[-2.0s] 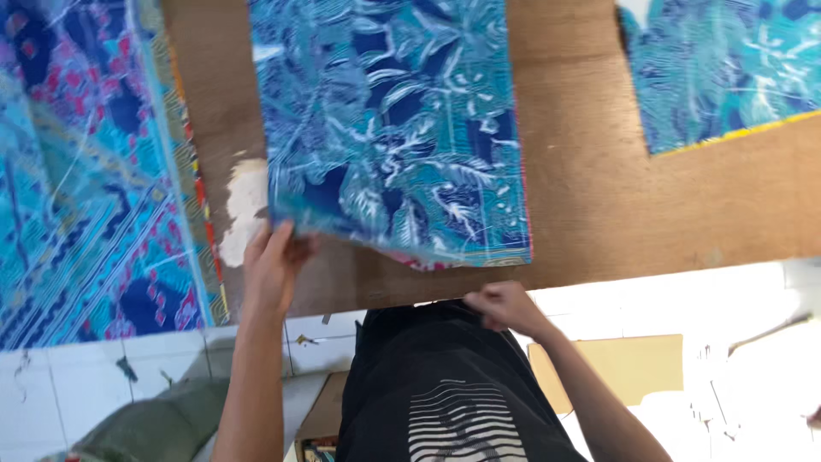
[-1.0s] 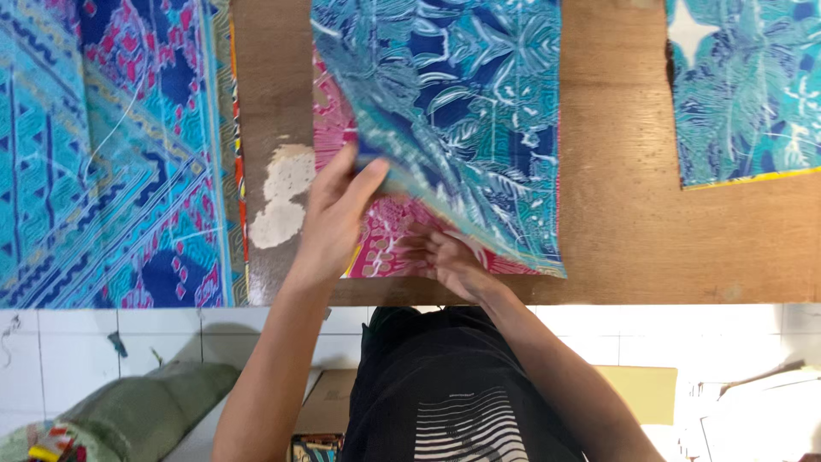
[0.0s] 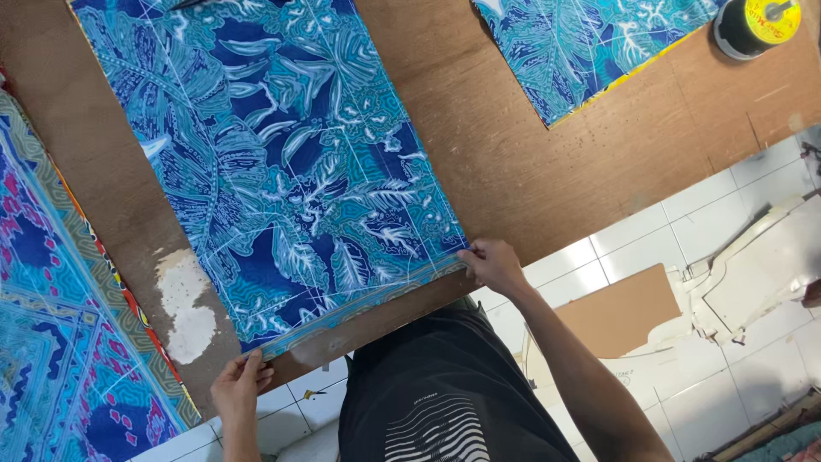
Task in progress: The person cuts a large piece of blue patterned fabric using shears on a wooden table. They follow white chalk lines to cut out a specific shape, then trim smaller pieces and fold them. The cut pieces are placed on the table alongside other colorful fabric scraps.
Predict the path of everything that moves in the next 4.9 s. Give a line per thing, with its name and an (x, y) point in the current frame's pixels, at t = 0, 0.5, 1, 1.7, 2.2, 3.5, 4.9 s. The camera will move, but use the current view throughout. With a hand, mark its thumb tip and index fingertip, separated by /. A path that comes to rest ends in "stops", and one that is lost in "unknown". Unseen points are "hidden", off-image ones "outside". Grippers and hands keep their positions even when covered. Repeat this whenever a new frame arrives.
blue leaf-patterned layered fabric panel: (263, 128) (254, 128) (292, 132) stops
black tailor's shears: (192, 3) (192, 3) (192, 3) (192, 3) (192, 3) outside (463, 130)
left hand: (256, 354)/(258, 356) (242, 340)/(221, 337) (305, 205)/(284, 176) (277, 238)/(249, 210) (260, 237)/(238, 216) (179, 30)/outside (337, 219)/(311, 191)
right hand: (460, 252)/(465, 261) (448, 237)/(455, 231) (398, 171)/(418, 131) (406, 191)/(431, 151) (369, 158)/(385, 114) outside (454, 158)/(473, 172)

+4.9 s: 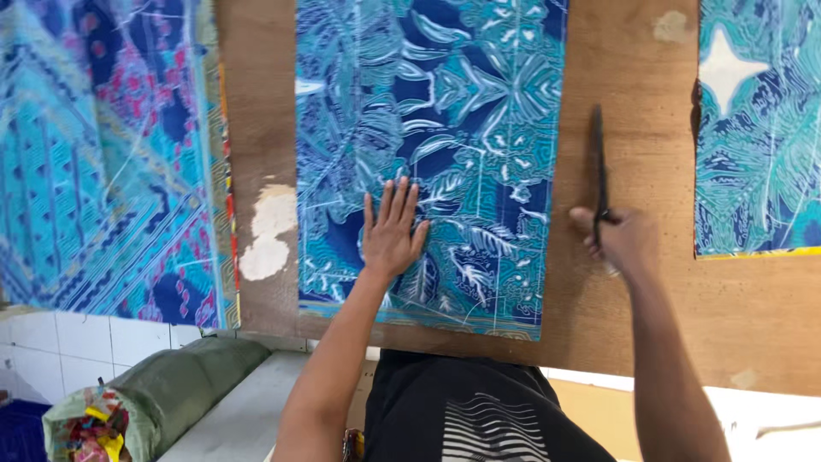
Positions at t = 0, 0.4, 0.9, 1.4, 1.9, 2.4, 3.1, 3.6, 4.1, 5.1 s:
black tailor's shears: (600, 199) (520, 268) (521, 250) (579, 359) (550, 378) (557, 378) (558, 355) (559, 338) (559, 306) (558, 253)
left hand: (425, 222)/(412, 186) (370, 237)/(349, 210) (364, 232)/(346, 202) (495, 282)/(509, 253) (538, 288)/(557, 260) (539, 288)/(557, 259) (540, 283)/(557, 255) (536, 242)/(543, 206) (535, 239)/(541, 201) (539, 229)/(540, 187)
right hand: (569, 213)/(583, 234) (497, 290)/(512, 309) (499, 271)/(516, 291) (562, 380)/(557, 390) (541, 407)/(550, 428) (541, 402)/(551, 423) (540, 375)/(553, 399) (542, 348)/(555, 375) (538, 316)/(544, 340) (535, 262)/(541, 285)

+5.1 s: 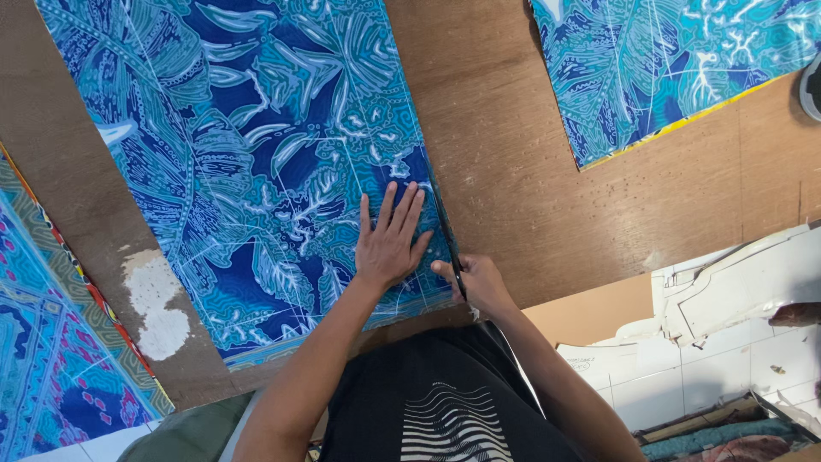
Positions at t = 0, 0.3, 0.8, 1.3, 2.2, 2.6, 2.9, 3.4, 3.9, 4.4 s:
black tailor's shears: (453, 250) (458, 263) (438, 218) (436, 199) (422, 137) (416, 105) (408, 82) (400, 42) (395, 5) outside
left hand: (429, 232)/(419, 191) (431, 253)/(432, 222) (444, 288)/(444, 265) (444, 288)/(451, 259) (438, 282)/(453, 251) (437, 279)/(453, 248) (437, 278)/(451, 246) (433, 275)/(449, 243) stops
right hand: (434, 264)/(447, 282) (445, 275)/(460, 296) (422, 228)/(434, 250) (416, 201)/(429, 228) (401, 134)/(417, 167) (396, 99)/(413, 137) (383, 74)/(404, 111) (378, 33)/(399, 77) outside/(392, 40) outside

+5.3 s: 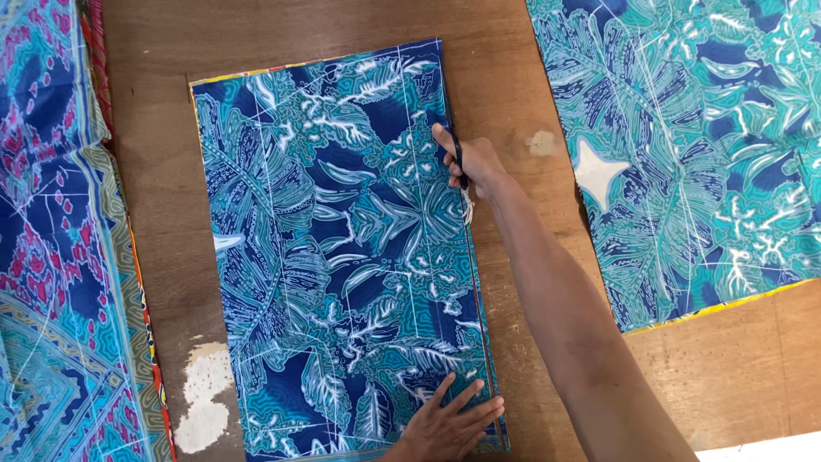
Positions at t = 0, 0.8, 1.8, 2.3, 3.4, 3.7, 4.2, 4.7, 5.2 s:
black tailor's shears: (455, 144) (524, 256) (600, 457) (592, 442) (605, 453) outside outside outside outside
long thin fabric strip: hidden (482, 310) outside hidden hidden hidden hidden hidden hidden
left hand: (484, 437)/(500, 407) (494, 404)/(496, 373) outside outside outside outside outside outside outside
right hand: (435, 124)/(450, 159) (514, 272)/(520, 295) outside outside outside/(654, 461) outside outside outside outside

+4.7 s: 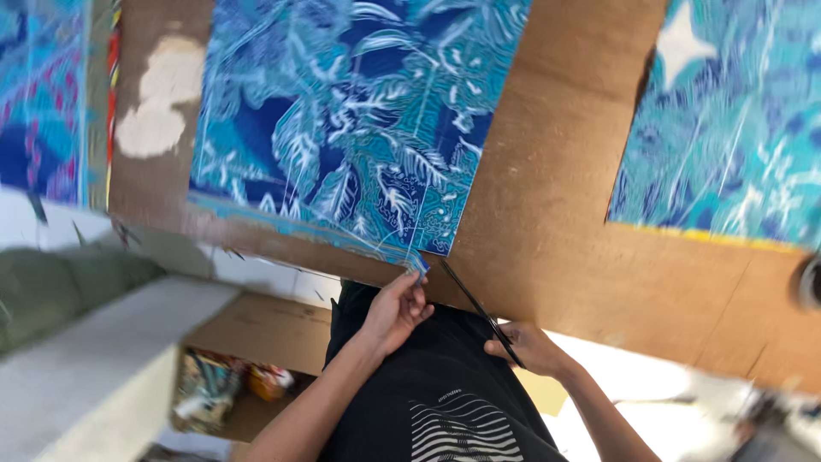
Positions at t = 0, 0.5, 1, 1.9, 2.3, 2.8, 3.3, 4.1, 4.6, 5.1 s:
black tailor's shears: (485, 317) (397, 289) (396, 298) (369, 313) (355, 294) (349, 283) (347, 267) (330, 232) (344, 215) (343, 215)
left hand: (412, 272)/(422, 282) (367, 283)/(346, 278) (374, 221)/(396, 200) (372, 213)/(393, 197) (388, 201)/(415, 189) (395, 196)/(427, 191) (395, 192)/(428, 190) (393, 183)/(425, 179) stops
right hand: (484, 346)/(503, 355) (379, 313)/(381, 324) (374, 313)/(379, 327) (353, 343)/(345, 349) (333, 316)/(330, 329) (323, 302)/(322, 318) (321, 279)/(317, 297) (302, 232)/(284, 248) (311, 214)/(290, 226) (311, 213)/(289, 227)

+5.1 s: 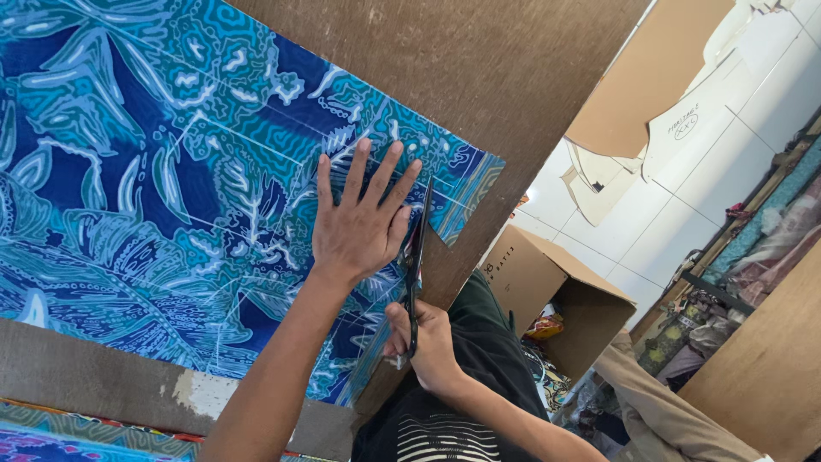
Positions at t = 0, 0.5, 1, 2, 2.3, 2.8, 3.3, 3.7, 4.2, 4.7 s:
blue leaf-patterned layered fabric panel: (135, 180) (135, 180) (135, 180) (135, 180) (133, 166) (139, 172) (187, 170) (201, 149) stops
black tailor's shears: (416, 269) (517, 314) (587, 184) (567, 194) (502, 265) (447, 319) (389, 339) (399, 332) (378, 322) (360, 306)
small blue fabric scrap: hidden (464, 226) (536, 264) (381, 371) (381, 371) hidden hidden hidden hidden hidden
left hand: (405, 206)/(417, 164) (440, 228)/(438, 174) (510, 290)/(516, 275) (350, 372)/(336, 375) (325, 330)/(316, 336) (287, 336)/(293, 328) (330, 330)/(347, 354) (332, 325)/(339, 349) (335, 322)/(343, 349) (335, 313)/(345, 344)
right hand: (394, 305)/(399, 330) (500, 364)/(504, 377) (605, 246)/(628, 231) (616, 227)/(638, 206) (537, 306)/(555, 306) (465, 369)/(493, 365) (398, 386)/(420, 387) (404, 381)/(429, 384) (379, 360)/(408, 368) (359, 339)/(388, 348)

